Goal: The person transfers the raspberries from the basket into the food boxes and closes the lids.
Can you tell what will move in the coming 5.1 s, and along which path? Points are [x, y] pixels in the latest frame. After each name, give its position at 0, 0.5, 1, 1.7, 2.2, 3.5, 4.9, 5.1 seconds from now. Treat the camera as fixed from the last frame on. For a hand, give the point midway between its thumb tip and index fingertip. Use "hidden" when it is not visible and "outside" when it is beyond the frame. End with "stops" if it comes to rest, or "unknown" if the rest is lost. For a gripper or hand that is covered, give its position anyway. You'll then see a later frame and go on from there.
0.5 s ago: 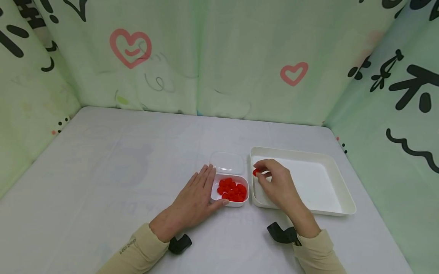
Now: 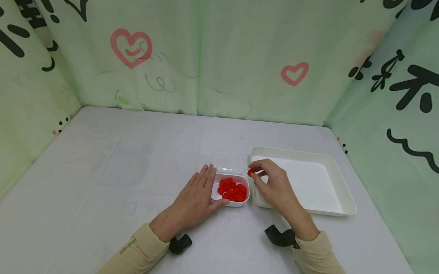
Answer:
red raspberry: [251, 173] [241, 177] [239, 183] hidden hidden hidden hidden hidden
right hand: [256, 170] [246, 175] [236, 183] [240, 178] [247, 174] [255, 167] [238, 160] [238, 160]

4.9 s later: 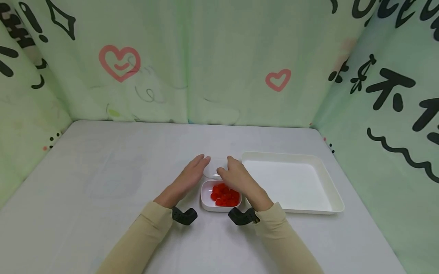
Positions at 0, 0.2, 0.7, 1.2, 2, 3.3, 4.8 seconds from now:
clear plastic food box lid: [217, 167] [217, 167] [216, 167] [214, 158] [217, 162] [221, 185] [224, 195]
left hand: [213, 156] [213, 156] [209, 154] [202, 148] [210, 155] [212, 186] [225, 195]
right hand: [229, 164] [229, 164] [227, 162] [231, 152] [239, 154] [241, 189] [229, 195]

